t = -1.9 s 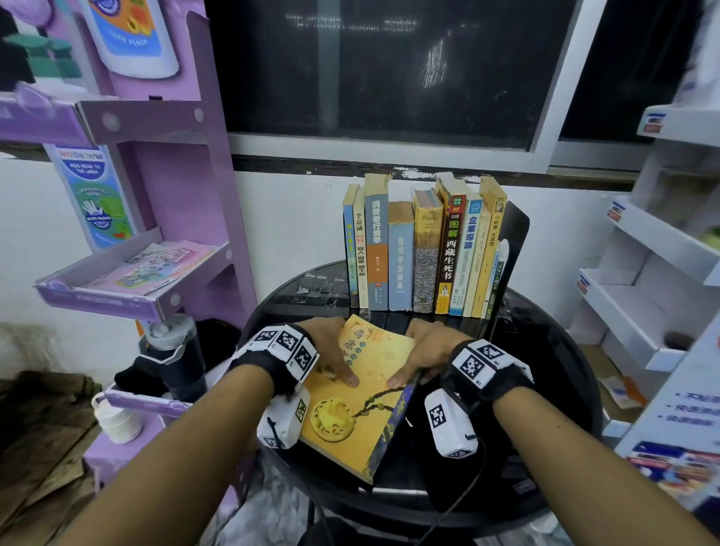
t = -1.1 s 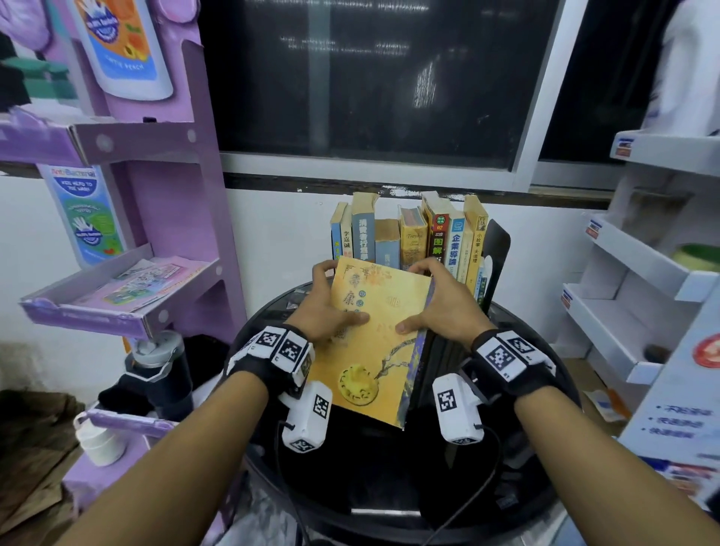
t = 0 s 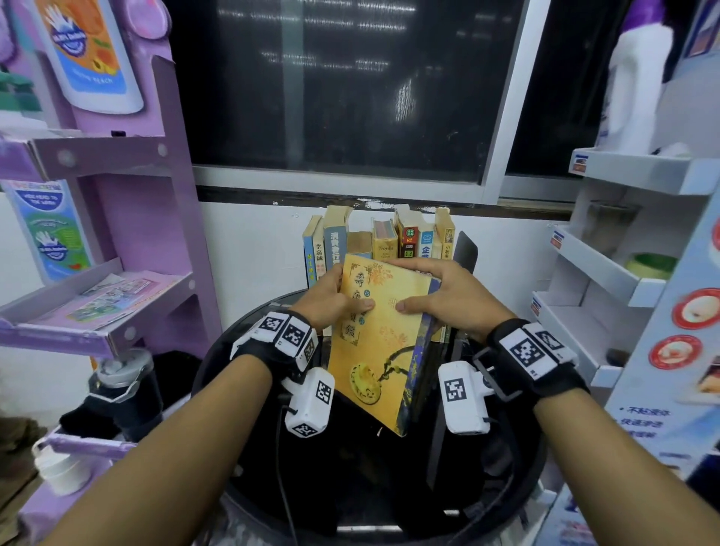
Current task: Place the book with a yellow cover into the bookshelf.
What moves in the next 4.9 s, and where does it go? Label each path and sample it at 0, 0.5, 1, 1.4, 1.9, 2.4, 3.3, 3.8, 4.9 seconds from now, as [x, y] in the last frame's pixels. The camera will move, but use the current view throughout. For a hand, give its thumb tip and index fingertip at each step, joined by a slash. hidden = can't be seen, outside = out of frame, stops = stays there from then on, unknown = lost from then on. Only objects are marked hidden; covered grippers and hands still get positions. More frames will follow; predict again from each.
yellow-covered book: [380, 341] [460, 327] [519, 263] [510, 222] [485, 235] [470, 253] [461, 274] [460, 278] [457, 283]
row of assorted books: [382, 241] [392, 279] [391, 271] [390, 266] [384, 266] stops
left hand: [373, 301]/[362, 272] [426, 254]/[417, 220] [463, 249]/[456, 214] [453, 261]/[452, 219] [446, 262]/[446, 221] stops
right hand: [398, 305]/[387, 260] [470, 286]/[462, 246] [538, 227]/[541, 190] [531, 193]/[544, 157] [508, 212]/[505, 195] [480, 226]/[482, 206] [462, 246]/[460, 231] [458, 249]/[455, 240] [448, 258]/[444, 236]

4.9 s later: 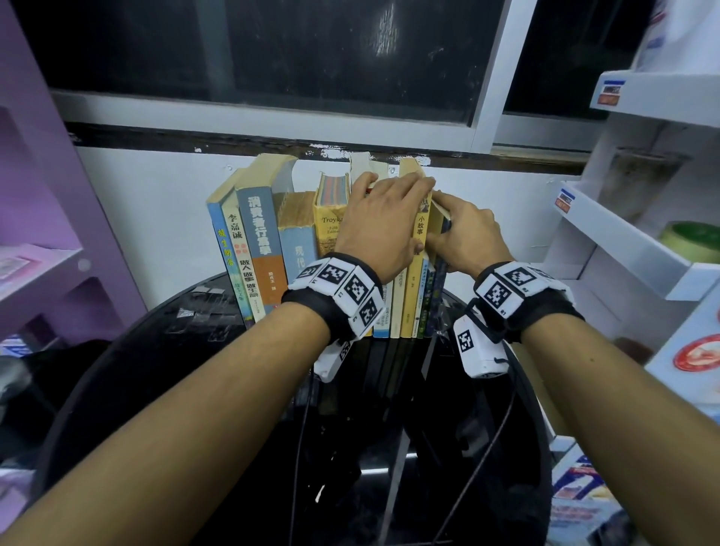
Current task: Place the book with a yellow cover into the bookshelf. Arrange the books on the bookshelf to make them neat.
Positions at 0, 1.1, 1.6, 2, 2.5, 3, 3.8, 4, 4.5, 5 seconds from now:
yellow-covered book: [436, 266] [444, 261] [438, 263] [434, 264] [445, 263] [451, 266] [441, 266] stops
row of assorted books: [328, 253] [338, 259] [334, 258] [336, 258] [345, 258] [354, 258] [345, 259] stops
left hand: [422, 241]/[429, 176] [304, 221]/[276, 157] [255, 253]/[237, 209] [253, 247]/[234, 219] [264, 243]/[247, 222] [276, 242]/[258, 224] [267, 244]/[252, 223] [268, 246]/[251, 224] [265, 245]/[250, 224] [261, 246]/[243, 223]
right hand: [425, 231]/[421, 200] [424, 259]/[444, 216] [413, 263]/[443, 220] [404, 262]/[435, 225] [416, 262]/[441, 226] [429, 262]/[451, 234] [419, 260]/[439, 233] [421, 260]/[440, 233] [420, 259]/[441, 231] [421, 268]/[439, 241]

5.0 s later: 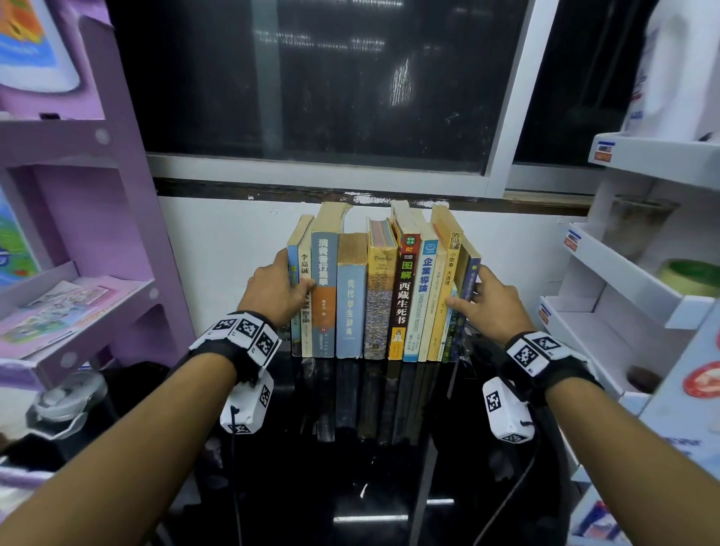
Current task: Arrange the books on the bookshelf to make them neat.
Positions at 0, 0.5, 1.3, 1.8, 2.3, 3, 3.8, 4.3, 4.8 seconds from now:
yellow-covered book: [464, 295] [472, 283] stops
left hand: [312, 278]/[296, 259] [291, 274]/[276, 240] [283, 234]/[287, 207] [324, 236]/[326, 206] [325, 239]/[331, 214] [327, 238]/[334, 213] [349, 233]/[355, 206] [377, 253]/[385, 233] [377, 252]/[386, 232]
right hand: [445, 298]/[459, 276] [473, 285]/[484, 262] [303, 337]/[278, 302] [302, 350]/[278, 315] [304, 336]/[280, 306] [305, 332]/[278, 304] [344, 341]/[316, 310] [351, 345]/[324, 312] [349, 340]/[325, 308]

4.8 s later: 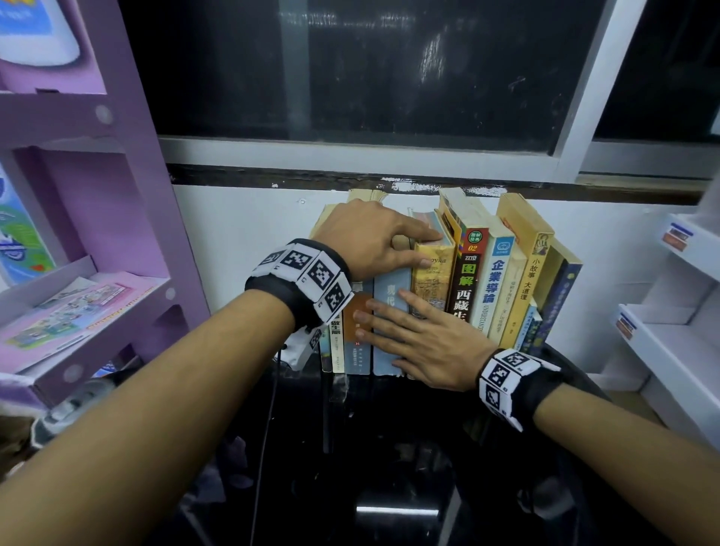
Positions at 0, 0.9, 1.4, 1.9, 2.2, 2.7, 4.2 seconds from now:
left hand: [434, 256]/[442, 228] [495, 235]/[497, 193] [498, 242]/[504, 208] [502, 245]/[506, 217] [514, 241]/[516, 201] [557, 250]/[568, 211] [547, 223]/[560, 195]
right hand: [392, 360]/[362, 321] [447, 373]/[413, 331] [444, 365]/[413, 326] [446, 364]/[414, 327] [471, 374]/[437, 336] [476, 366]/[443, 332] [478, 373]/[441, 335]

